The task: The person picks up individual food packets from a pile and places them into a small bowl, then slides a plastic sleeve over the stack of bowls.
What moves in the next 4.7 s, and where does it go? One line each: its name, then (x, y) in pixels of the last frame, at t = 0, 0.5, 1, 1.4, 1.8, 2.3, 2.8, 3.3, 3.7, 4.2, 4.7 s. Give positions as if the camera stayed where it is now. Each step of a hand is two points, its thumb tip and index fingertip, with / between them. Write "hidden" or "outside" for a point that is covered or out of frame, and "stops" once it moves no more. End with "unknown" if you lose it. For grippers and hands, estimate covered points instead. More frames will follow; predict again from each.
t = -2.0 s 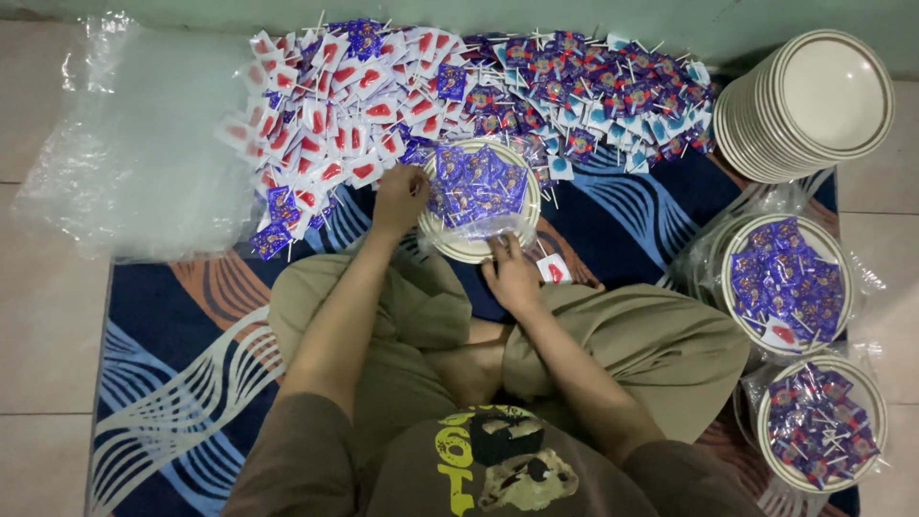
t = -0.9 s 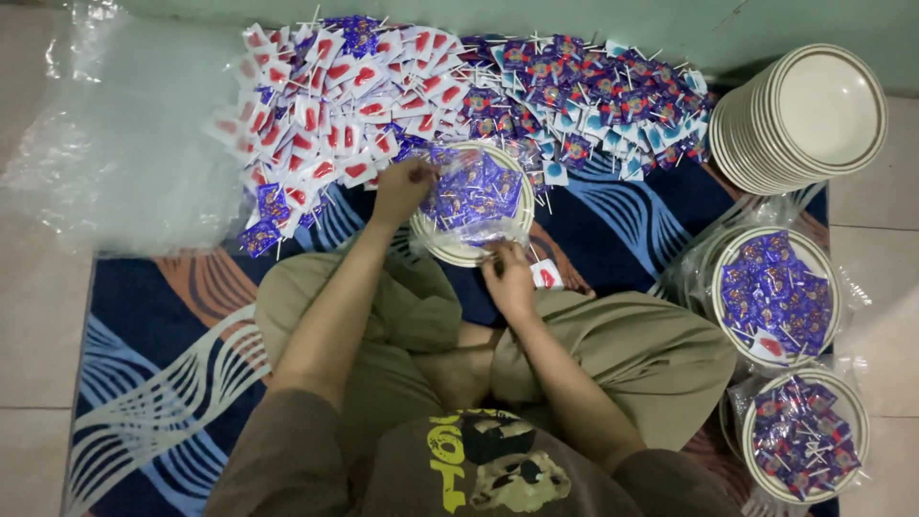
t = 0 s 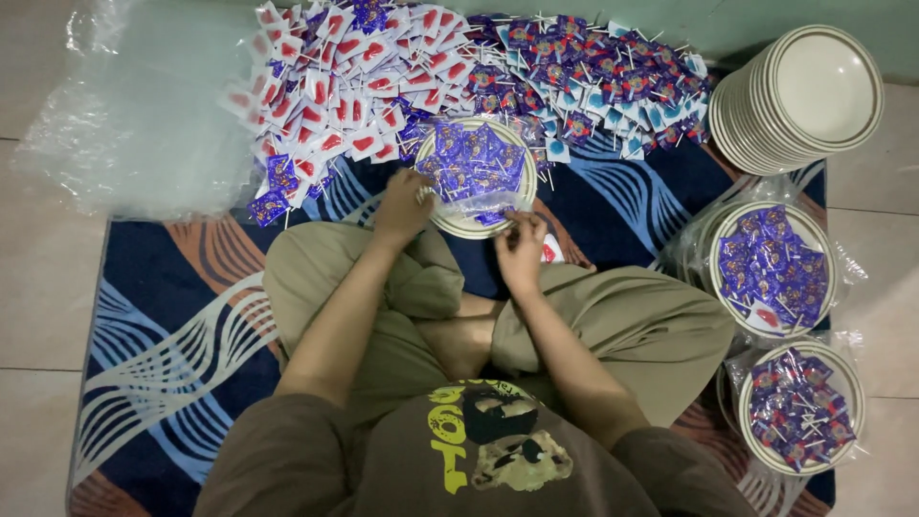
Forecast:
purple and white lollipop packet: hidden (366, 148) (386, 170) (446, 203) (458, 219) (449, 223) (468, 218) hidden hidden hidden hidden
purple and white lollipop packet: hidden hidden hidden (382, 169) (382, 169) (382, 169) (385, 166) (400, 178) (413, 189) (461, 227) (483, 221)
left hand: (430, 196)/(433, 186) (377, 194)/(366, 158) (383, 179)/(381, 170) (437, 207)/(436, 192) (448, 225)/(448, 207) (434, 220)/(434, 211) (392, 185)/(391, 180) (385, 185)/(383, 181) (416, 182)/(393, 153) (464, 225)/(465, 206) (457, 223)/(448, 194)
right hand: (503, 233)/(506, 215) (469, 253)/(483, 220) (478, 249)/(483, 221) (492, 228)/(499, 214) (480, 239)/(477, 223) (478, 229)/(468, 229) (493, 229)/(491, 224) (474, 238)/(470, 222) (485, 232)/(482, 222) (482, 233)/(480, 225) (510, 226)/(503, 212)

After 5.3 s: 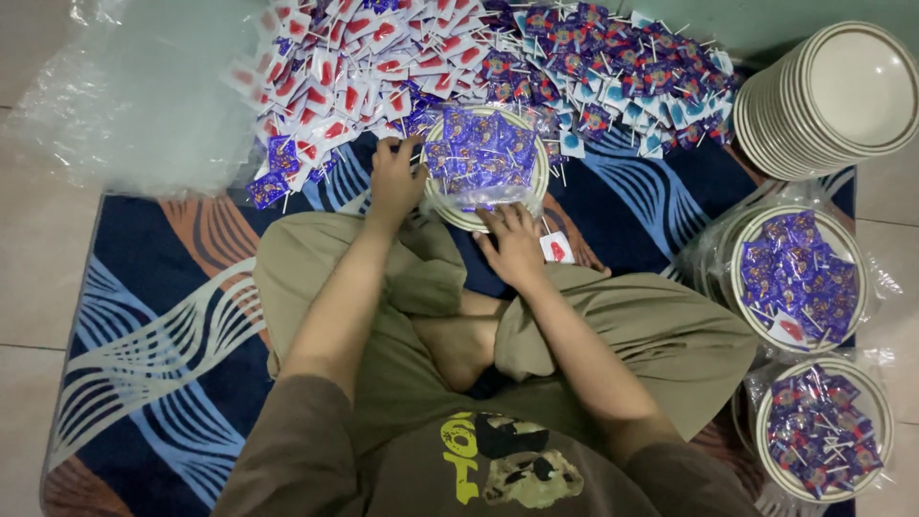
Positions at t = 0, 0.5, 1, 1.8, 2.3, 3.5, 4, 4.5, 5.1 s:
purple and white lollipop packet: (419, 125) (418, 131) (497, 212) (491, 212) hidden hidden hidden hidden hidden
purple and white lollipop packet: hidden hidden hidden (334, 130) (344, 142) (503, 213) hidden hidden hidden
purple and white lollipop packet: hidden hidden hidden hidden hidden (363, 120) (363, 120) (391, 125) (487, 222)
left hand: (423, 168)/(419, 139) (394, 142)/(404, 137) (460, 210)/(467, 208) (351, 172)/(339, 137) (357, 168)/(356, 156) (414, 171)/(410, 169) (390, 173)/(374, 144) (381, 149)/(382, 139) (458, 202)/(467, 197)
right hand: (476, 235)/(479, 211) (500, 225)/(495, 217) (506, 217)/(513, 203) (493, 236)/(500, 209) (483, 244)/(486, 216) (507, 237)/(515, 207) (494, 240)/(513, 208) (504, 231)/(498, 220) (501, 234)/(496, 222)

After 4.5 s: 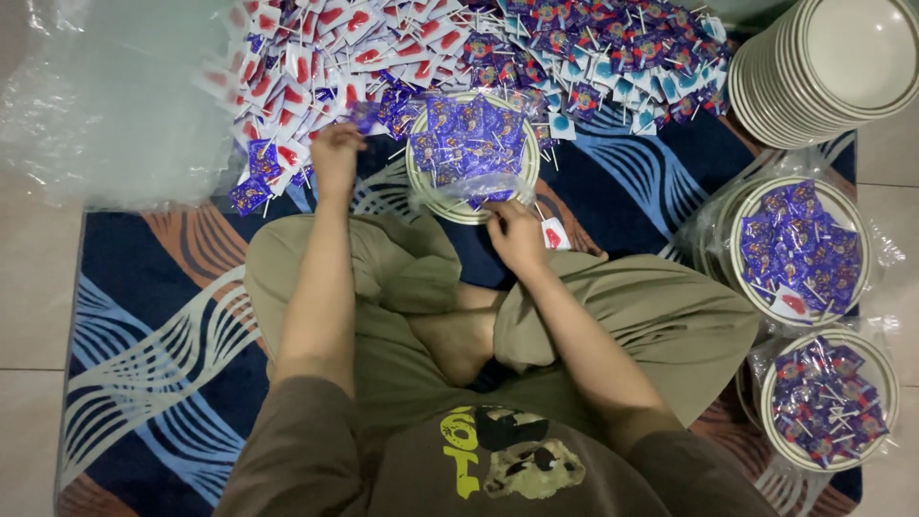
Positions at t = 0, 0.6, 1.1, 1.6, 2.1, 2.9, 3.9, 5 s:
purple and white lollipop packet: (365, 116) (469, 211) (476, 206) hidden hidden hidden hidden hidden
purple and white lollipop packet: hidden (354, 131) (354, 131) (373, 152) (430, 182) (470, 215) hidden hidden
purple and white lollipop packet: hidden hidden hidden hidden hidden hidden (390, 154) (462, 214)
left hand: (358, 142)/(357, 131) (438, 192)/(447, 186) (387, 172)/(370, 135) (373, 166)/(365, 161) (422, 176)/(423, 156) (418, 170)/(419, 160) (386, 171)/(376, 150) (439, 193)/(442, 187)
right hand: (490, 218)/(482, 207) (486, 223)/(481, 210) (490, 218)/(481, 201) (474, 230)/(472, 204) (500, 212)/(494, 192) (490, 229)/(486, 226) (498, 210)/(500, 204) (480, 223)/(476, 217)

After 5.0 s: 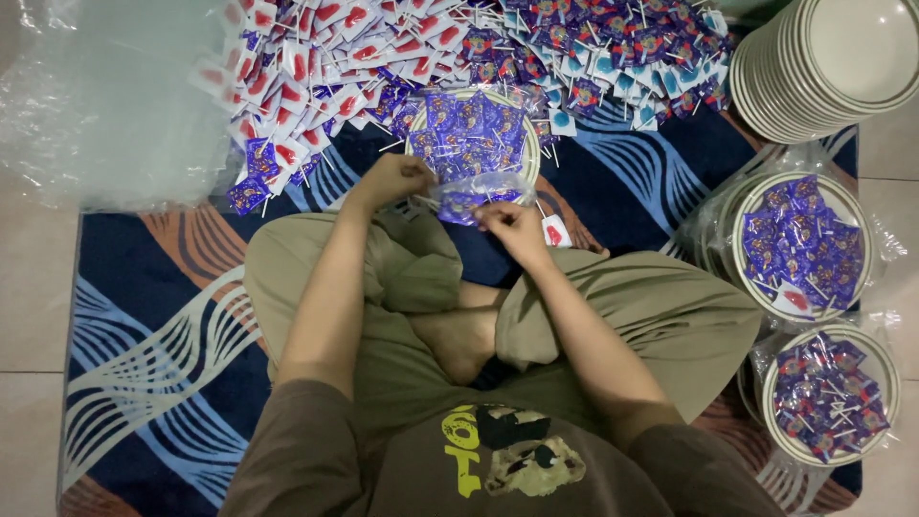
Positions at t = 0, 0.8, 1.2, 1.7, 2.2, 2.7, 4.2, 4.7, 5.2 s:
purple and white lollipop packet: (459, 210) (483, 201) hidden hidden hidden hidden hidden hidden hidden
purple and white lollipop packet: hidden hidden (346, 107) (346, 107) (348, 111) (472, 212) (479, 210) hidden hidden
purple and white lollipop packet: hidden hidden hidden hidden hidden hidden hidden (372, 134) (448, 164)
left hand: (436, 188)/(440, 182) (392, 157)/(390, 154) (387, 169)/(382, 128) (377, 164)/(372, 128) (355, 132)/(355, 138) (438, 190)/(443, 187) (399, 170)/(391, 134) (373, 159)/(363, 148) (422, 175)/(430, 159)
right hand: (478, 218)/(474, 212) (486, 221)/(506, 193) (490, 218)/(509, 193) (486, 213)/(500, 198) (504, 200)/(501, 198) (491, 208)/(493, 190) (488, 218)/(485, 207) (485, 229)/(490, 200) (502, 212)/(497, 207)

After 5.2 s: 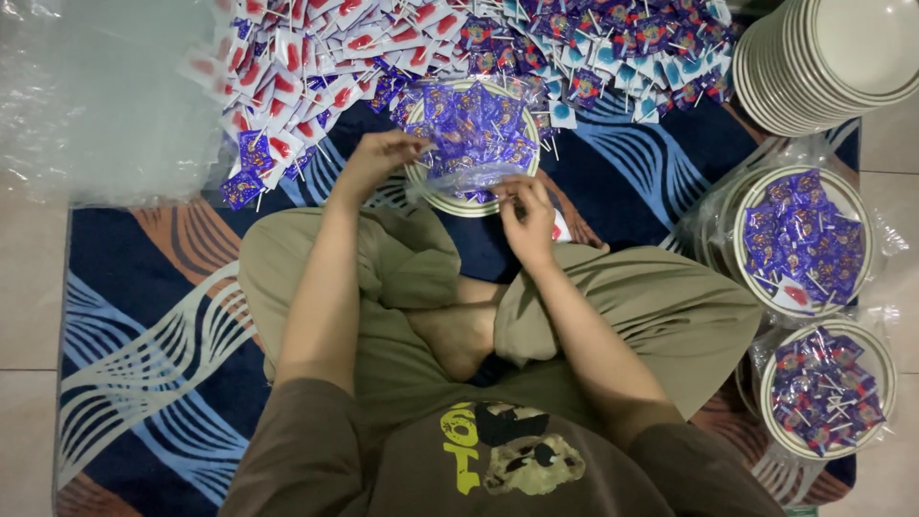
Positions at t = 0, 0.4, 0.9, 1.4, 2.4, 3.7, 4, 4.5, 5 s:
purple and white lollipop packet: (447, 148) (479, 209) (469, 198) hidden hidden hidden hidden hidden hidden
purple and white lollipop packet: hidden hidden hidden (342, 95) (444, 184) (462, 201) hidden hidden hidden
left hand: (420, 159)/(429, 143) (437, 167)/(441, 158) (378, 144)/(369, 126) (368, 145)/(349, 107) (439, 196)/(436, 173) (369, 130)/(355, 120) (369, 134)/(354, 122) (366, 141)/(355, 123) (349, 144)/(335, 115)
right hand: (501, 198)/(497, 193) (483, 214)/(483, 204) (479, 220)/(477, 195) (464, 237)/(461, 193) (478, 203)/(466, 190) (479, 214)/(481, 209) (462, 203)/(465, 203) (451, 199)/(448, 210) (473, 208)/(467, 210)

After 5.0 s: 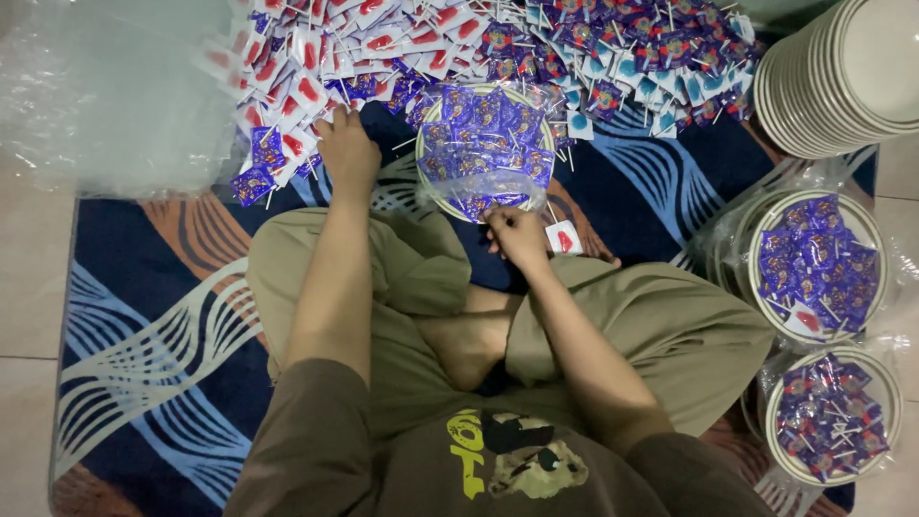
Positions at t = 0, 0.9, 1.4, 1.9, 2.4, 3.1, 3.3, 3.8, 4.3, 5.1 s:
purple and white lollipop packet: (336, 111) (402, 125) (464, 192) (473, 206) (479, 203) hidden hidden hidden hidden hidden
purple and white lollipop packet: hidden hidden hidden hidden hidden (325, 89) (325, 89) (347, 101) (455, 134) (488, 210)
left hand: (366, 145)/(354, 115) (408, 131)/(401, 126) (458, 185)/(459, 171) (439, 169)/(437, 166) (444, 179)/(437, 177) (377, 134)/(354, 108) (375, 137)/(350, 113) (379, 137)/(369, 127) (438, 148)/(446, 135) (459, 203)/(458, 181)
right hand: (489, 217)/(483, 218) (489, 212)/(483, 214) (478, 219)/(471, 213) (494, 225)/(488, 227) (481, 200)/(483, 195) (483, 208)/(489, 205) (488, 209)/(491, 205) (486, 208)/(491, 206) (484, 206)/(489, 203) (497, 215)/(494, 209)

